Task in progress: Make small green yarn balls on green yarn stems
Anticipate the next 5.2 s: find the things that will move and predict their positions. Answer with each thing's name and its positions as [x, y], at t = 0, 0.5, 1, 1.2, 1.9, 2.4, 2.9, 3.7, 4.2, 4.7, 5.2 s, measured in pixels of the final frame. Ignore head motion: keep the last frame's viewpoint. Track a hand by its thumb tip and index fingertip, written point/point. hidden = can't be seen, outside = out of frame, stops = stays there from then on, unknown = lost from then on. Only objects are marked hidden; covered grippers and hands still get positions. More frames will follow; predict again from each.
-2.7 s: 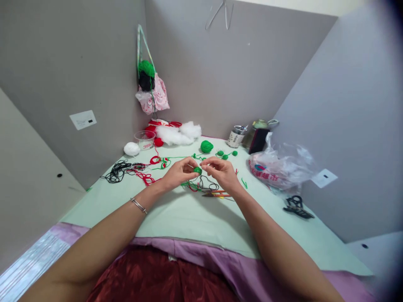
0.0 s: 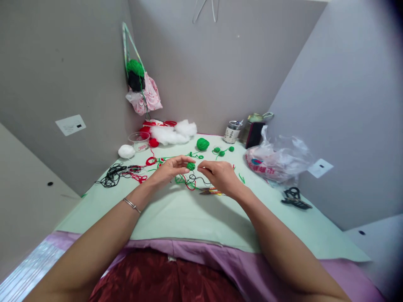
small green crocheted ball: [190, 166] [190, 167] [191, 168] [189, 166] [190, 168] [191, 172] [171, 156] [189, 166] [184, 157] [185, 156] [172, 149]
black yarn strand on a needle: [199, 178] [199, 178] [200, 181] [200, 179] [201, 179] [197, 185] [237, 145] [201, 173] [191, 197] [194, 187] [200, 181]
left hand: [191, 171]/[194, 162] [191, 173]/[192, 164] [192, 175]/[191, 165] [191, 173]/[189, 164] [193, 175]/[190, 166] [197, 177]/[192, 169] [178, 160]/[173, 154] [191, 171]/[193, 163] [186, 163]/[186, 154] [185, 160]/[186, 153] [174, 155]/[171, 147]
right hand: [200, 168]/[199, 172] [198, 170]/[198, 174] [195, 168]/[198, 170] [199, 167]/[196, 168] [197, 168]/[197, 170] [196, 170]/[193, 172] [304, 129]/[304, 136] [199, 164]/[199, 167] [196, 189]/[190, 195] [198, 165]/[197, 167] [222, 146]/[223, 147]

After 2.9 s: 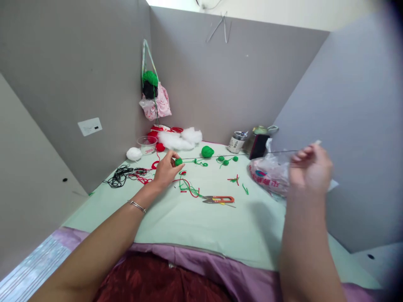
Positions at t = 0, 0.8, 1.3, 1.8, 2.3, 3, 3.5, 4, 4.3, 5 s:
small green crocheted ball: [178, 162] [195, 173] [191, 163] [192, 162] [180, 155] [134, 143] [192, 162] [194, 164] stops
black yarn strand on a needle: [242, 155] [207, 181] [197, 203] [200, 194] [206, 188] [221, 149] [201, 180] [200, 185] stops
left hand: [184, 166]/[180, 160] [197, 178]/[199, 170] [193, 169]/[193, 160] [192, 166]/[193, 159] [181, 160]/[179, 153] [141, 144]/[134, 141] [191, 165]/[191, 159] [194, 169]/[193, 162] stops
right hand: [309, 145]/[309, 152] [205, 171]/[205, 174] [203, 195]/[196, 201] [205, 172]/[203, 174] [229, 156]/[230, 157] [313, 150]/[315, 154] [205, 170]/[203, 172] [200, 174]/[199, 178] stops

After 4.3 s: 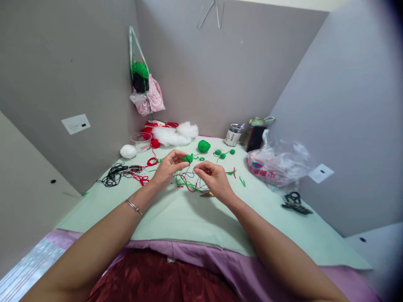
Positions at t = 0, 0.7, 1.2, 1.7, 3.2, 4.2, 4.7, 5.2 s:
small green crocheted ball: [188, 159] [189, 160] [191, 161] [189, 158] [193, 166] [196, 173] [193, 168] [192, 167]
black yarn strand on a needle: [196, 180] [194, 179] [195, 179] [195, 180] [198, 184] [204, 173] [226, 178] [198, 183]
left hand: [189, 164]/[187, 157] [191, 165]/[186, 159] [193, 166]/[188, 160] [190, 164]/[185, 158] [196, 171]/[195, 163] [197, 178]/[197, 171] [195, 173]/[195, 165] [196, 173]/[193, 162]
right hand: [196, 169]/[195, 173] [195, 169]/[195, 173] [196, 168]/[195, 170] [195, 170]/[190, 167] [198, 167]/[197, 168] [218, 150]/[219, 154] [271, 141]/[267, 141] [197, 171]/[196, 174]

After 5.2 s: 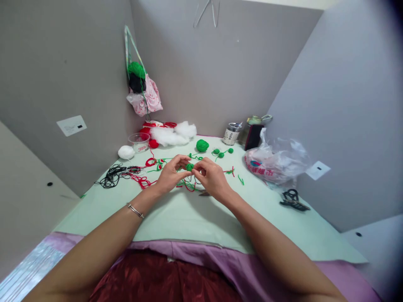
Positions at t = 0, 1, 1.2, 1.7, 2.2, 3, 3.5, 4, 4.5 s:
small green crocheted ball: [190, 167] [190, 171] [190, 170] [190, 165] [190, 165] [190, 165] [188, 163] [188, 161] [160, 149]
black yarn strand on a needle: [196, 183] [206, 170] [217, 155] [213, 177] [199, 187] [202, 180] [199, 180] [205, 175] [215, 167]
left hand: [194, 173]/[191, 161] [192, 174]/[193, 169] [191, 174]/[193, 169] [188, 163]/[193, 162] [194, 170]/[196, 169] [190, 161]/[192, 162] [189, 161]/[189, 160] [187, 161]/[189, 157] [165, 151]/[161, 146]
right hand: [195, 171]/[194, 173] [223, 149]/[221, 152] [241, 139]/[237, 145] [214, 157]/[211, 158] [193, 170]/[188, 166] [203, 159]/[199, 165] [196, 167]/[197, 171] [212, 155]/[209, 146] [276, 136]/[275, 135]

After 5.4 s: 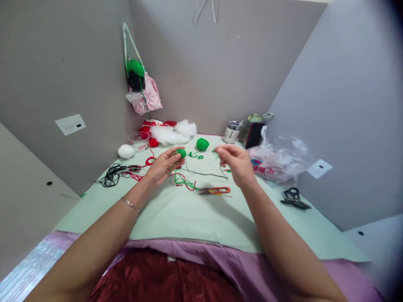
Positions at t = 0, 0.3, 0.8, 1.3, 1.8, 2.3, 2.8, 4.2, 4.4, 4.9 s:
small green crocheted ball: [181, 154] [188, 157] [187, 158] [188, 160] [190, 163] [192, 167] [183, 159] [191, 166] stops
black yarn strand on a needle: [208, 174] [196, 179] [192, 175] [192, 175] [192, 180] [199, 180] [239, 153] [216, 161] [212, 175] [203, 178]
left hand: [181, 155]/[183, 148] [187, 160]/[190, 154] [187, 160]/[189, 154] [188, 162]/[189, 158] [190, 166]/[190, 161] [196, 172]/[195, 165] [185, 161]/[187, 157] [192, 169]/[196, 163] stops
right hand: [220, 149]/[219, 150] [193, 168]/[192, 169] [193, 167]/[193, 171] [194, 167]/[192, 170] [192, 167]/[196, 171] [197, 166]/[197, 168] [303, 133]/[302, 139] [234, 146]/[227, 143] [220, 154]/[214, 148] [204, 163]/[201, 166]

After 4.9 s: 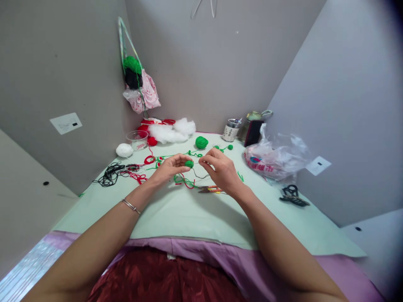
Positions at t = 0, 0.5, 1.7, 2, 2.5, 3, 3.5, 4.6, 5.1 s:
small green crocheted ball: [189, 164] [189, 165] [189, 163] [190, 162] [193, 156] [189, 166] [193, 167] [177, 158] [163, 149]
black yarn strand on a needle: [201, 176] [200, 177] [199, 177] [199, 178] [200, 175] [199, 173] [201, 176] [195, 168] [219, 157]
left hand: [191, 169]/[191, 162] [191, 169]/[191, 162] [193, 169]/[193, 161] [190, 166]/[187, 160] [196, 173]/[198, 178] [188, 160]/[193, 160] [191, 168]/[195, 161] [180, 161]/[178, 151] [167, 152]/[161, 136]
right hand: [203, 161]/[200, 164] [201, 163]/[198, 167] [196, 168]/[195, 169] [195, 169]/[194, 171] [198, 164]/[197, 165] [197, 165]/[196, 165] [198, 164]/[197, 165] [216, 148]/[213, 150] [277, 133]/[279, 132]

